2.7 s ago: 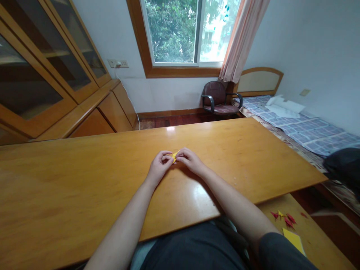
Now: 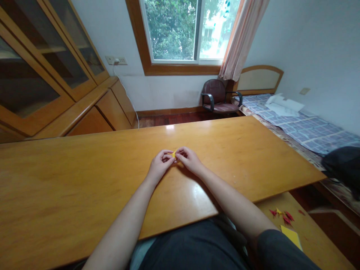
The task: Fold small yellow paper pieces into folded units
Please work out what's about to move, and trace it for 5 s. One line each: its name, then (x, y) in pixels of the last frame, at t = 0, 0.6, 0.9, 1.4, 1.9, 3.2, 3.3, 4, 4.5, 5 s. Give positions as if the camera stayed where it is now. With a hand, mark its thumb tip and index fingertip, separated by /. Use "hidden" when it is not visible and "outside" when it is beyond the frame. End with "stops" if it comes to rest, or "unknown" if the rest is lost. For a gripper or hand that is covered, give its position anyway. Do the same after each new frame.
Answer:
right hand: (176, 155)/(176, 156) (177, 155)/(176, 153) (177, 155)/(176, 153) (177, 154)/(177, 153) (177, 155)/(176, 152) (177, 155)/(176, 151) (177, 155)/(176, 149) (176, 155)/(177, 147) stops

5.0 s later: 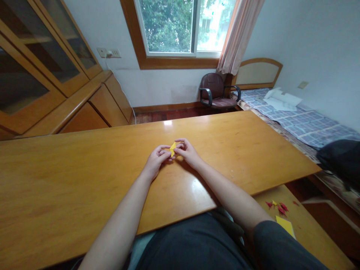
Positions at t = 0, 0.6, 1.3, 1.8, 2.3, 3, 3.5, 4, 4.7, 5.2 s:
left hand: (172, 153)/(169, 149) (171, 152)/(169, 149) (174, 154)/(169, 149) (174, 154)/(170, 150) (175, 155)/(171, 150) (174, 157)/(171, 150) (176, 155)/(173, 158) stops

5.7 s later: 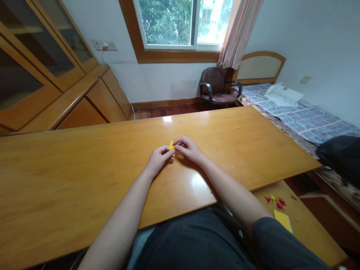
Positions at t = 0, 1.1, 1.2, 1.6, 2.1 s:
right hand: (175, 147)/(174, 146) (172, 149)/(176, 143) (172, 149)/(177, 143) (173, 146)/(178, 142) (176, 144)/(181, 141)

